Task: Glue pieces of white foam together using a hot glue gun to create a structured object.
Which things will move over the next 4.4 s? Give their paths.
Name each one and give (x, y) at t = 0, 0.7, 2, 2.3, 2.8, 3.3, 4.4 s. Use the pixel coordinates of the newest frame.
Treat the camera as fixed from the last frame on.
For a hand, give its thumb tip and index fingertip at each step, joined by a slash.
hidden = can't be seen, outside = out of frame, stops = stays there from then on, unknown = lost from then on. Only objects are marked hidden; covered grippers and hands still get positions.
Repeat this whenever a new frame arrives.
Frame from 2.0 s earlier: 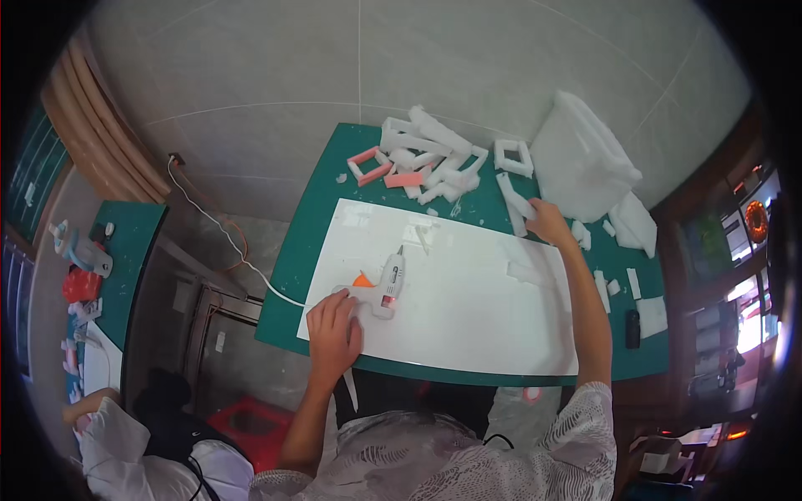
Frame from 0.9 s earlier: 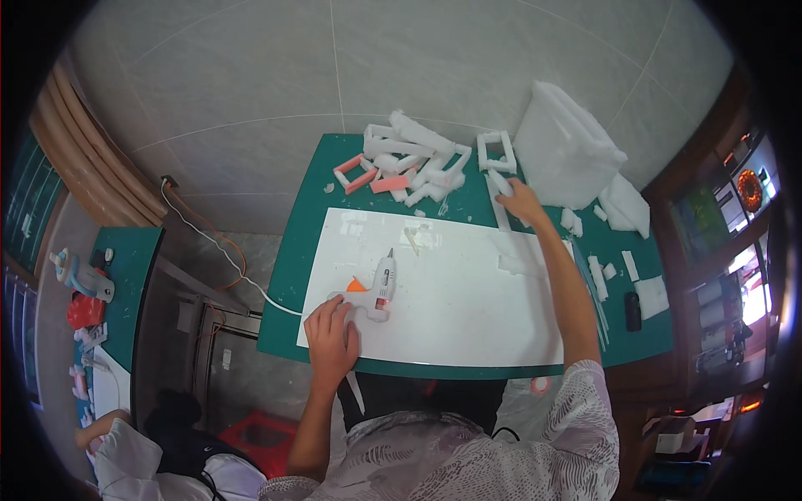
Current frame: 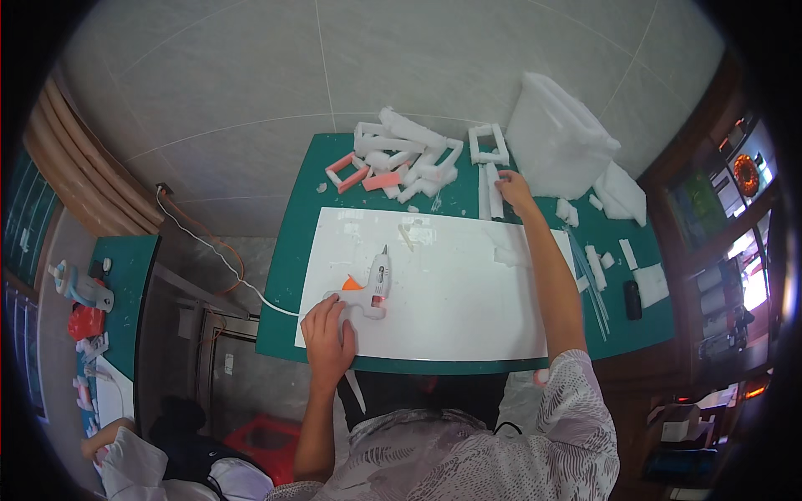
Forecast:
white hot glue gun: (377, 284) (377, 284) (377, 284) (377, 284) (379, 266) (388, 230) (415, 263)
long white foam strip: (495, 192) (483, 187) (476, 175) (468, 178) (452, 257) (464, 250) (469, 250)
long white foam strip: (484, 194) hidden hidden hidden (459, 258) hidden hidden
left hand: (344, 325)/(342, 304) (345, 326)/(343, 304) (348, 327)/(347, 304) (347, 317)/(357, 287) (353, 287)/(358, 268) (383, 263)/(389, 231) (397, 291)/(401, 261)
right hand: (494, 184)/(497, 175) (476, 193)/(490, 187) (476, 185)/(480, 175) (467, 198)/(471, 173) (457, 272)/(457, 250) (464, 262)/(469, 247) (466, 260)/(476, 246)

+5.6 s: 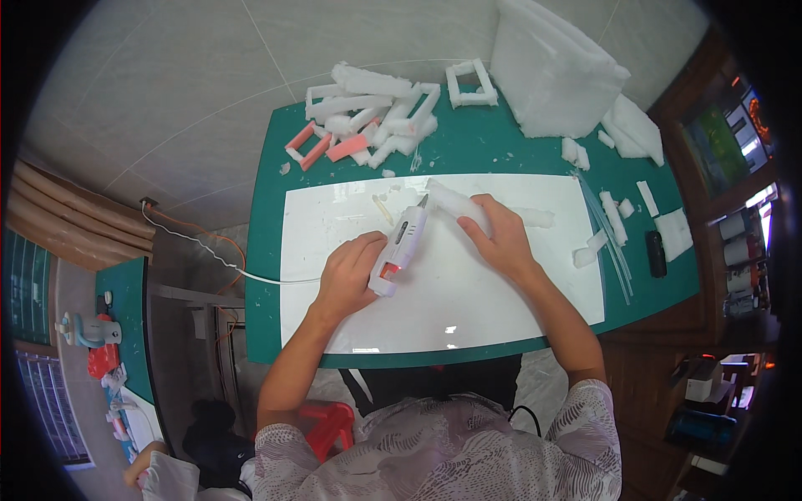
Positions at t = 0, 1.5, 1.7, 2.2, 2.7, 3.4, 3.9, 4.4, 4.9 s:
long white foam strip: (464, 208) (464, 207) (464, 205) (466, 229) (464, 230) (468, 231) (465, 221) (468, 219) (475, 214)
right hand: (461, 220)/(469, 206) (456, 224)/(477, 210) (457, 221)/(472, 213) (462, 214)/(450, 236) (463, 211)/(438, 237) (467, 214)/(443, 238) (458, 241)/(464, 218) (460, 239)/(468, 215) (463, 237)/(470, 214)

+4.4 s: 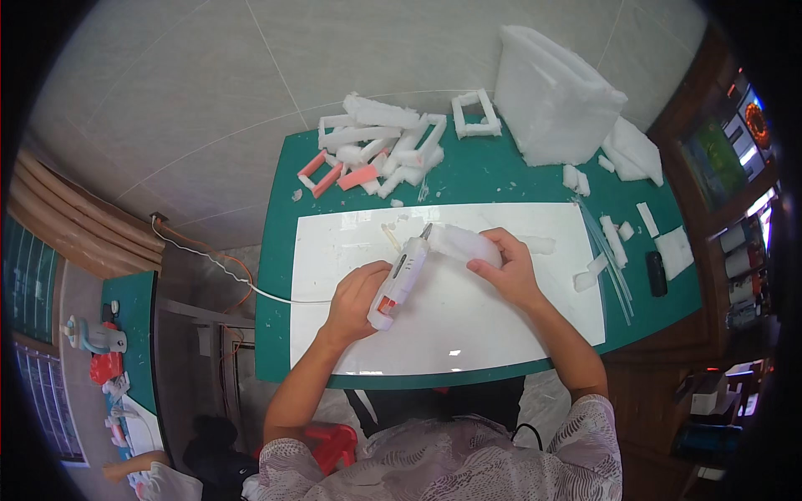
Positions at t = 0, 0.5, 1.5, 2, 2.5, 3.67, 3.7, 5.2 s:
white hot glue gun: (401, 279) (401, 278) (405, 279) (405, 286) (413, 289) (432, 308) (430, 308) (413, 296)
long white foam strip: (474, 247) (479, 242) (481, 241) (468, 251) (469, 257) (478, 265) (477, 265) (467, 261)
left hand: (392, 302)/(390, 273) (394, 302)/(392, 273) (395, 304)/(394, 274) (398, 309)/(399, 279) (404, 311)/(409, 287) (414, 333)/(420, 300) (414, 332)/(419, 300) (404, 317)/(405, 289)
right hand: (466, 266)/(473, 243) (469, 264)/(475, 242) (470, 264)/(475, 241) (462, 270)/(467, 248) (458, 273)/(458, 255) (458, 285)/(446, 265) (457, 286)/(447, 266) (464, 279)/(461, 264)

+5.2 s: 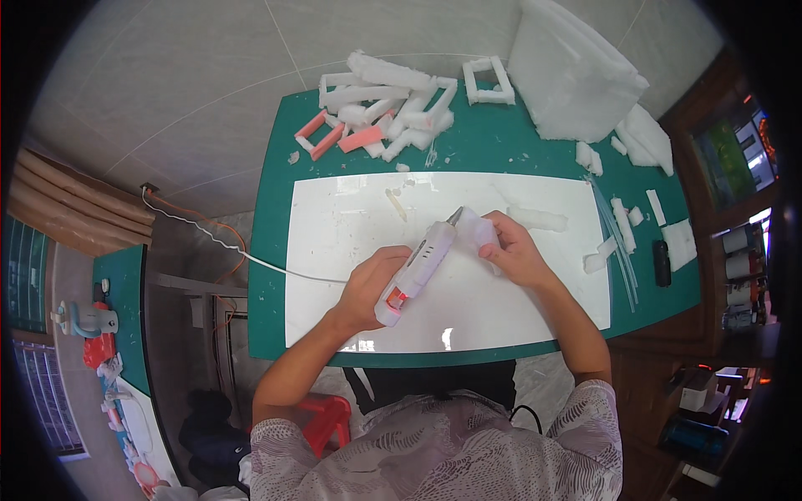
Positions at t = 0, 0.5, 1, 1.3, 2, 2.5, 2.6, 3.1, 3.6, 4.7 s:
white hot glue gun: (419, 268) (427, 275) (429, 268) (429, 268) (431, 272) (426, 270) (427, 270) (426, 272) (409, 276) (427, 286)
long white foam strip: (477, 233) (481, 235) (480, 229) (481, 232) (492, 240) (496, 247) (496, 247) (495, 248) (495, 247) (492, 239)
right hand: (473, 252)/(470, 235) (468, 252)/(463, 234) (470, 240)/(465, 225) (472, 238)/(462, 227) (495, 215)/(457, 252) (498, 214)/(463, 264) unknown

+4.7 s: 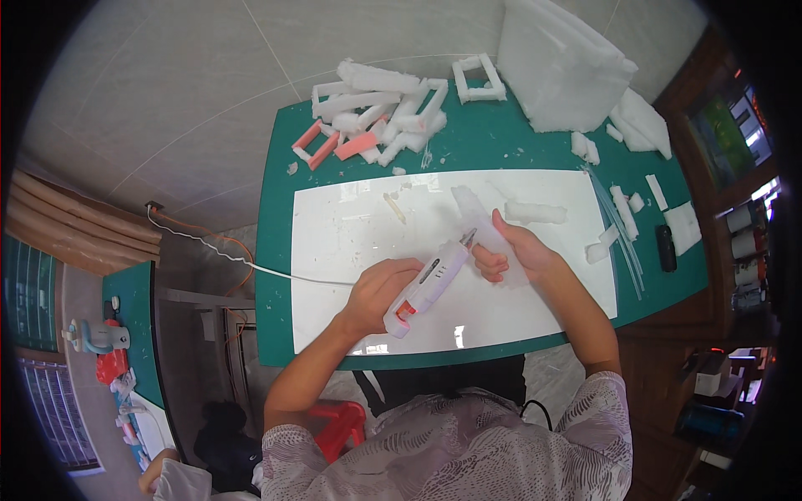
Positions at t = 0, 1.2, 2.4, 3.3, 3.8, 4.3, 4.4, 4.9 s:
white hot glue gun: (429, 286) (402, 255) (387, 244) (384, 243) (383, 238) (365, 221) (364, 218) (368, 212)
long white foam strip: (490, 235) (493, 213) (468, 243) (466, 260) (467, 261) (471, 267) (470, 264) (474, 233)
left hand: (417, 300)/(418, 275) (394, 269)/(395, 248) (381, 261)/(381, 236) (378, 258)/(377, 235) (376, 257)/(376, 232) (365, 244)/(364, 222) (365, 241)/(363, 220) (368, 238)/(365, 219)
right hand: (492, 208)/(465, 253) (501, 188)/(475, 209) (469, 258)/(462, 233) (467, 273)/(465, 254) (466, 273)/(468, 255) (479, 282)/(464, 261) (479, 279)/(465, 258) (470, 244)/(461, 220)

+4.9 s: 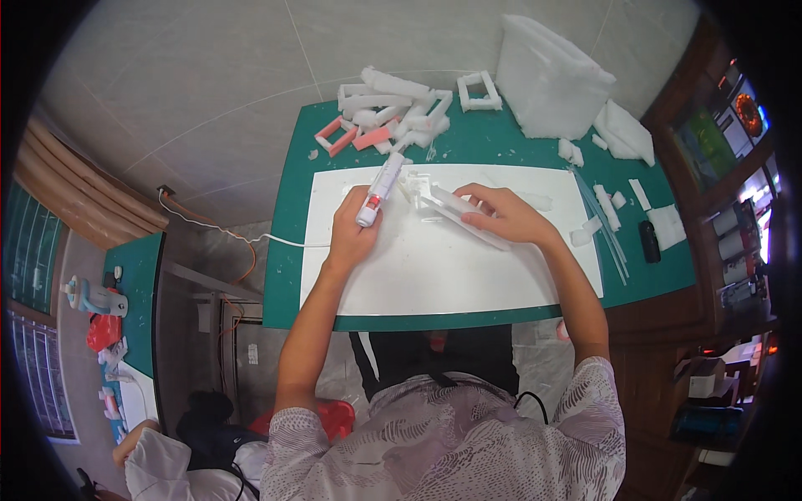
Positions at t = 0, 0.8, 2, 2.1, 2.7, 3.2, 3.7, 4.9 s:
white hot glue gun: (380, 189) (376, 186) (390, 199) (387, 199) (387, 206) (386, 207) (385, 207) (393, 210)
long white foam strip: (470, 212) (484, 254) (474, 211) (471, 213) stops
long white foam strip: (465, 227) (468, 267) stops
short white foam strip: (529, 199) (529, 199) (529, 199) (529, 199) (514, 198) (515, 196) (525, 195) (508, 204)
left hand: (377, 212)/(376, 195) (371, 210)/(372, 192) (377, 220)/(385, 204) (375, 220)/(383, 204) (375, 222)/(382, 206) (374, 227)/(382, 209) (371, 225)/(379, 208) (384, 229)/(385, 208)
right hand: (467, 219)/(459, 201) (487, 273)/(472, 256) (473, 216)/(468, 204) (472, 215)/(466, 206) (500, 196)/(498, 189) (497, 196)/(497, 192) (495, 199)/(493, 190) (511, 201)/(501, 185)

